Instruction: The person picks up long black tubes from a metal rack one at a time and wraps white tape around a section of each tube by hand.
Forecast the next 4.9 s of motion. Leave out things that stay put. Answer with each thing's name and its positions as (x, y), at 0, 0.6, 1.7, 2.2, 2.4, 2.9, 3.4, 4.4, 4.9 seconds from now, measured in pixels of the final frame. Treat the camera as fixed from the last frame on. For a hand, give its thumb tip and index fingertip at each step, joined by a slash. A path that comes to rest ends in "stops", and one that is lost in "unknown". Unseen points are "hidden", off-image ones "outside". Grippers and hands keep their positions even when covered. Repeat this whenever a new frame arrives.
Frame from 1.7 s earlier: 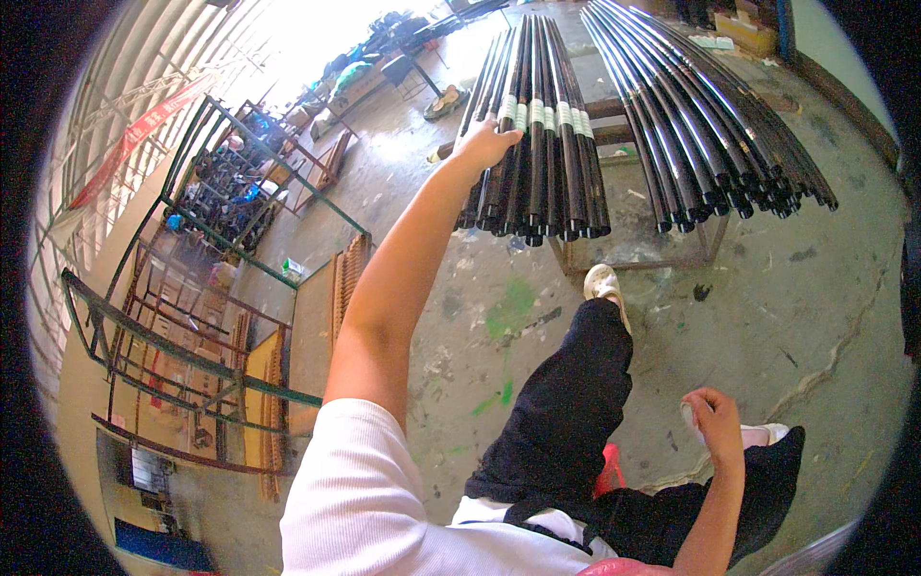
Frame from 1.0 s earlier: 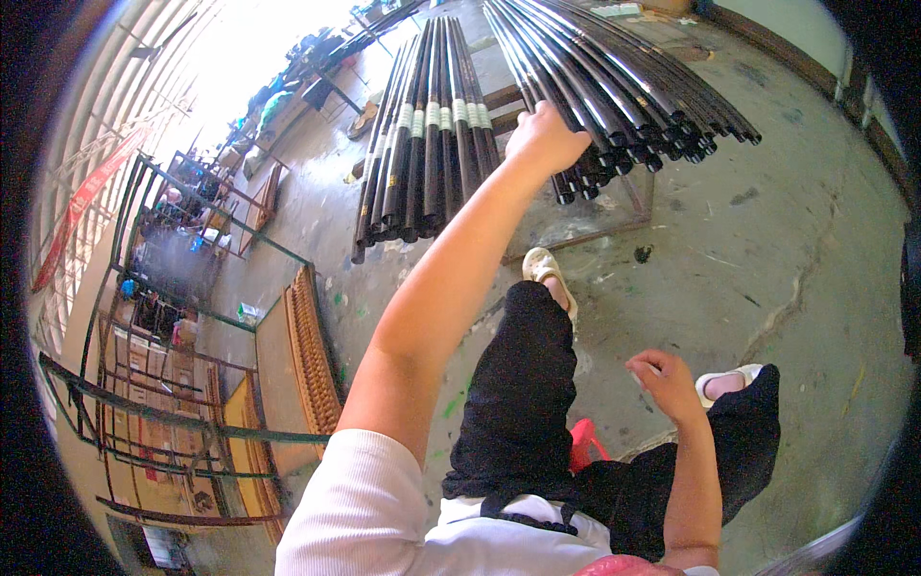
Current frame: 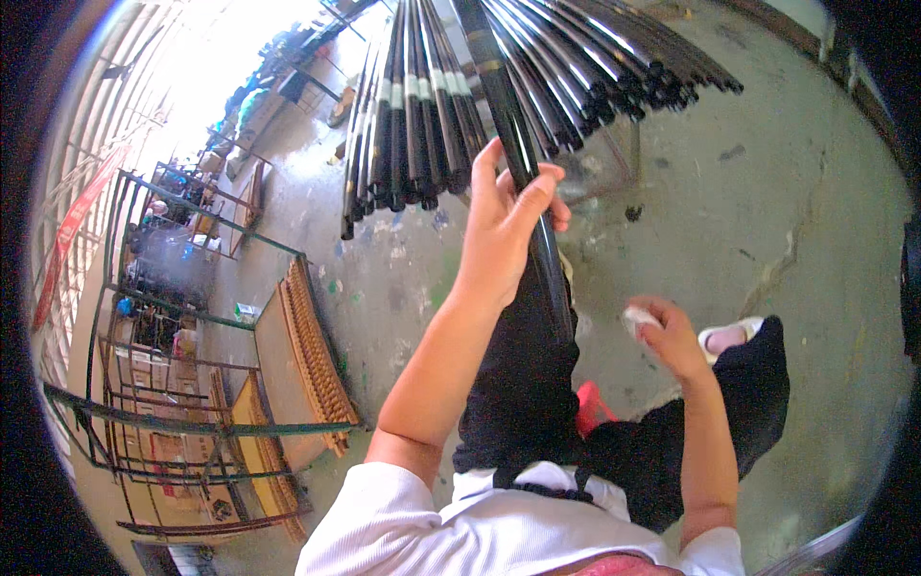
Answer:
white tape roll: (642, 321) (658, 355) (662, 377) (670, 379) (677, 380) (683, 384) (688, 387) (697, 397) (682, 389)
long black tube with gold bands: (511, 130) (624, 276) (655, 330) (655, 334) (656, 335) (658, 334) (656, 333) (613, 339) (604, 340)
left hand: (543, 179)/(522, 144) (632, 388)/(631, 333) (625, 406)/(618, 355) (620, 406)/(628, 357) (620, 407)/(629, 356) (619, 412)/(622, 351) (621, 402)/(627, 351) (582, 391)/(595, 366) (572, 388)/(591, 369)
right hand: (641, 324)/(634, 305) (672, 395)/(681, 318) (646, 367)/(657, 388) (653, 373)/(659, 393) (652, 372)/(659, 393) (652, 372)/(659, 392) (649, 373)/(656, 389) (678, 386)/(695, 407) (655, 379)/(672, 397)

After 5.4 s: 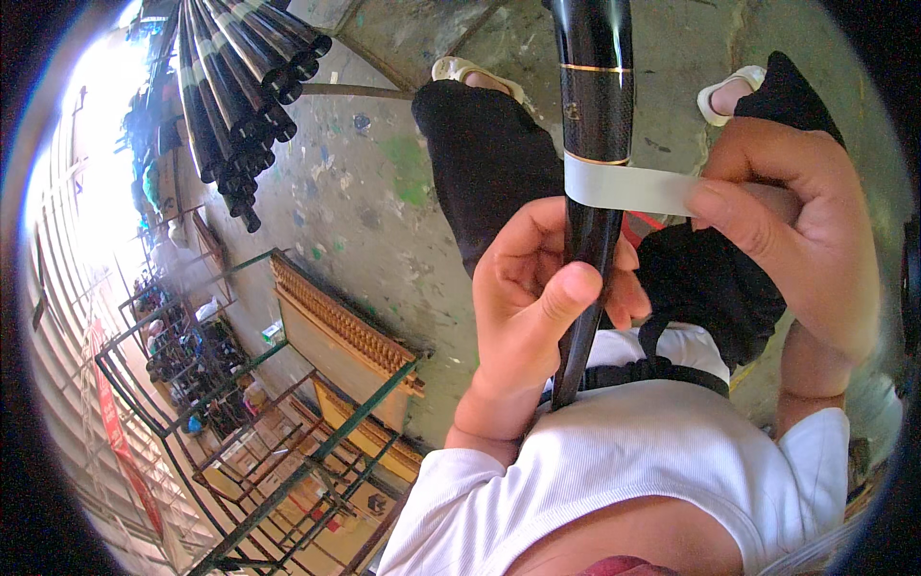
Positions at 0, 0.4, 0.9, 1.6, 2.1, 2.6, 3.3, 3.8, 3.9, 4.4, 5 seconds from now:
white tape roll: (751, 204) (735, 196) (696, 180) (611, 178) (603, 183) (610, 172) (609, 190) (605, 202) (606, 197) (615, 206) (621, 202)
long black tube with gold bands: (597, 161) (603, 165) (629, 171) (632, 155) (632, 137) (630, 101) (638, 92) (652, 100) (654, 89) (657, 88) (646, 99)
left hand: (596, 276)/(589, 197) (608, 286)/(580, 206) (613, 273)/(605, 219) (597, 280)/(578, 220) (600, 288)/(573, 219) (633, 281)/(571, 222) (624, 287)/(581, 213) (617, 305)/(587, 218) (652, 305)/(573, 216) (625, 321)/(579, 224) (653, 308)/(568, 231)
right hand: (694, 201)/(727, 216) (675, 202)/(713, 215) (637, 201)/(637, 196) (647, 202)/(621, 163) (646, 194)/(624, 153) (652, 202)/(635, 160) (656, 219)/(645, 176) (652, 241)/(641, 188) stops

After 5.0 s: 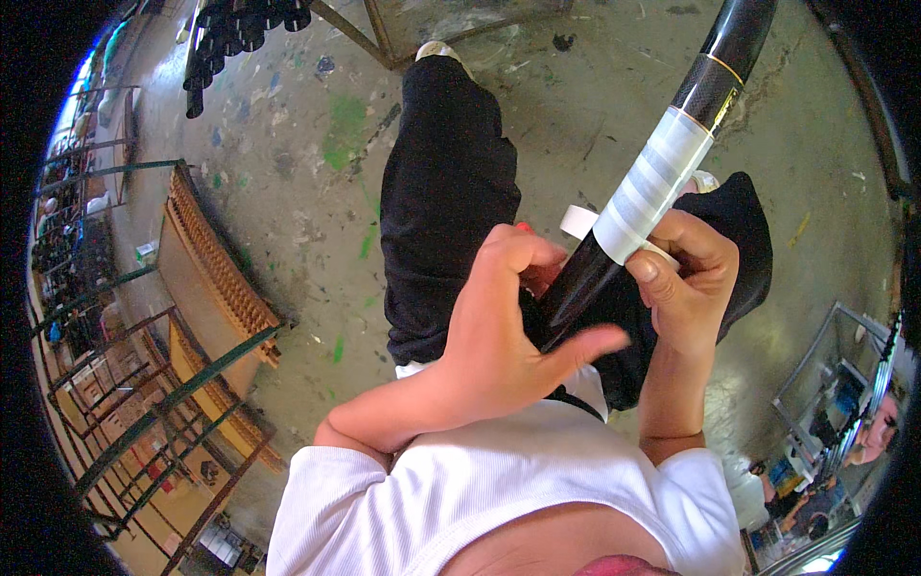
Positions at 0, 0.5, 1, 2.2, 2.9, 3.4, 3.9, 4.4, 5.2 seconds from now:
white tape roll: (604, 233) (636, 247) (648, 246) (635, 143) (627, 168) (622, 173) (625, 171) (620, 171) (727, 222)
long black tube with gold bands: (666, 166) (645, 181) (630, 188) outside outside outside stops
long black tube with gold bands: hidden hidden hidden hidden outside outside outside hidden (731, 76)
left hand: (597, 332)/(548, 240) (594, 331)/(565, 261) (591, 328)/(576, 245) (528, 63)/outside outside outside outside unknown
right hand: (625, 270)/(628, 225) (626, 277)/(627, 228) (640, 265)/(636, 243) (643, 113)/(625, 125) (620, 142)/(610, 147) (619, 146)/(607, 151) (619, 145)/(609, 151) (615, 148)/(603, 145) (741, 266)/(737, 171)

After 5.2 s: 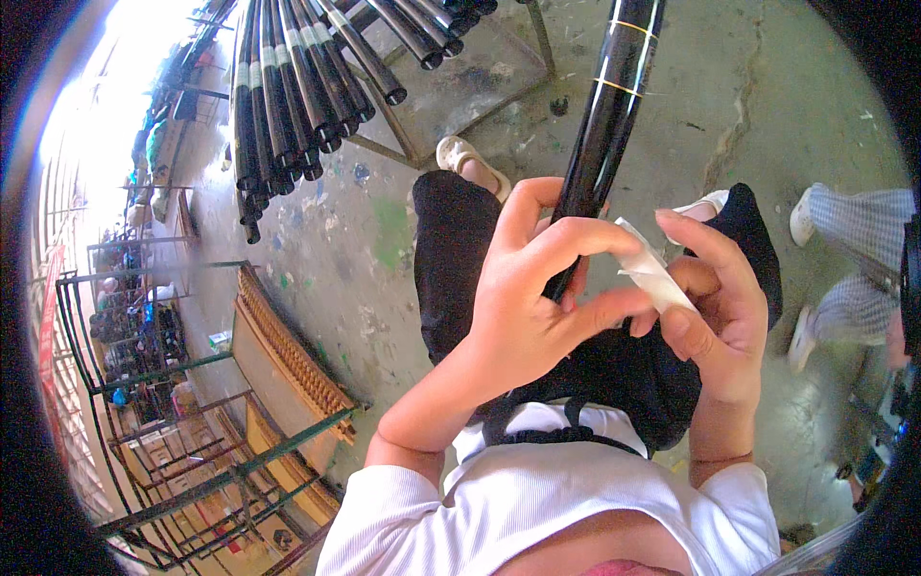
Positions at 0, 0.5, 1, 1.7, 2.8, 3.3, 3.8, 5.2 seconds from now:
white tape roll: (656, 274) (655, 269) (653, 319) (670, 322) (665, 317) (678, 313) (674, 313) (620, 304)
long black tube with gold bands: (602, 141) (590, 192) (624, 256) (627, 261) (619, 264) (562, 268) (563, 271) (572, 276)
left hand: (635, 298)/(625, 243) (581, 310)/(548, 214) (594, 353)/(580, 303) (600, 354)/(595, 301) (594, 350)/(579, 297) (576, 359)/(543, 300) (537, 347)/(559, 306) (547, 358)/(549, 312)
right hand: (671, 313)/(664, 218) (669, 288)/(667, 295) (626, 304)/(640, 323) (634, 314)/(647, 333) (624, 310)/(642, 326) (658, 318)/(678, 319) (658, 311)/(682, 323) (587, 297)/(590, 296)

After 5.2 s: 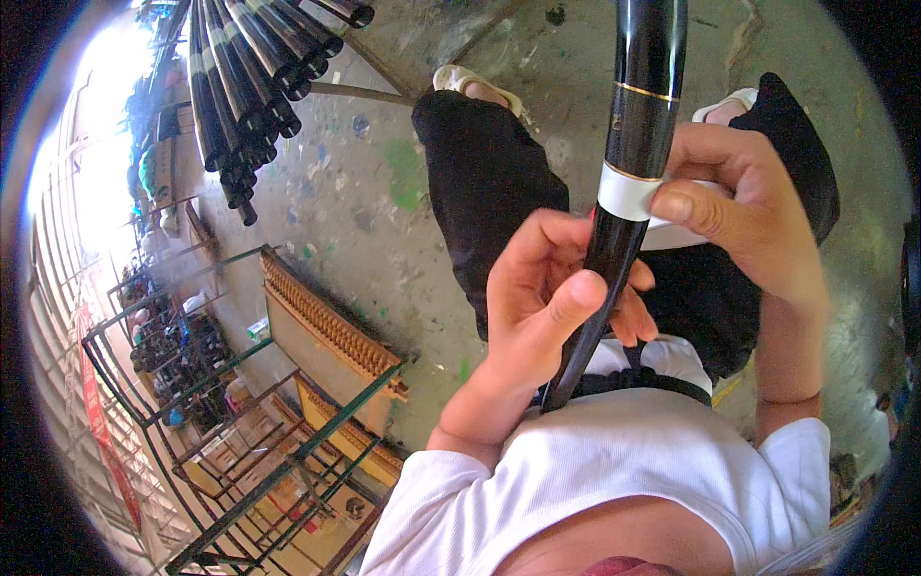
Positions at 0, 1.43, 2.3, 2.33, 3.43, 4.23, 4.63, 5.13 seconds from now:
white tape roll: (694, 209) (596, 196) (603, 218) (601, 215) (623, 228) (634, 235) (649, 234) (690, 233)
long black tube with gold bands: (632, 173) (617, 148) (622, 153) (621, 153) (624, 168) (626, 183) stops
left hand: (612, 292)/(600, 228) (608, 294)/(576, 227) (602, 297)/(568, 234) (606, 294)/(565, 234) (636, 330)/(552, 249) (637, 341)/(581, 262) (640, 324)/(597, 271) (650, 323)/(626, 256)
right hand: (653, 200)/(650, 201) (638, 212)/(613, 170) (637, 235)/(613, 194) (638, 236)/(613, 194) (632, 260)/(620, 212) (638, 273)/(616, 229) (639, 266)/(619, 224) (659, 286)/(620, 224)

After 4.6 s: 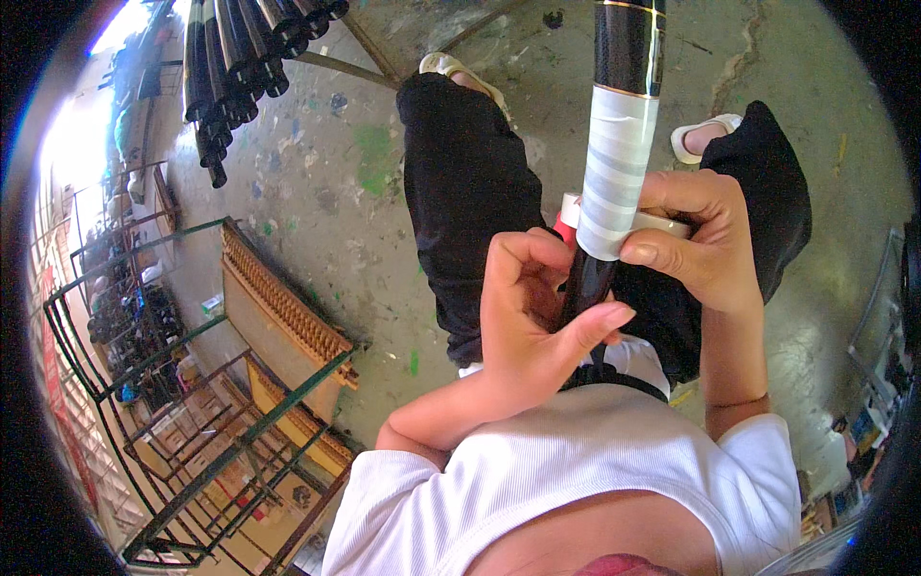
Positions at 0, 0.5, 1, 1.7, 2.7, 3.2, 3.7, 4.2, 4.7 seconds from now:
white tape roll: (633, 222) (672, 225) (695, 213) (589, 185) (621, 127) (624, 126) (624, 128) (616, 121) (619, 114)
long black tube with gold bands: (616, 170) (598, 175) (591, 169) (631, 156) hidden hidden hidden hidden hidden
left hand: (615, 311)/(575, 255) (626, 309)/(604, 244) (610, 294)/(610, 233) (608, 278)/(648, 253) outside outside outside outside outside
right hand: (621, 252)/(604, 209) (640, 271)/(603, 211) (661, 234)/(659, 227) (669, 226)/(599, 201) (611, 104)/(608, 108) (611, 109)/(606, 107) (596, 121)/(591, 120) (599, 118)/(595, 115) (619, 120)/(598, 96)

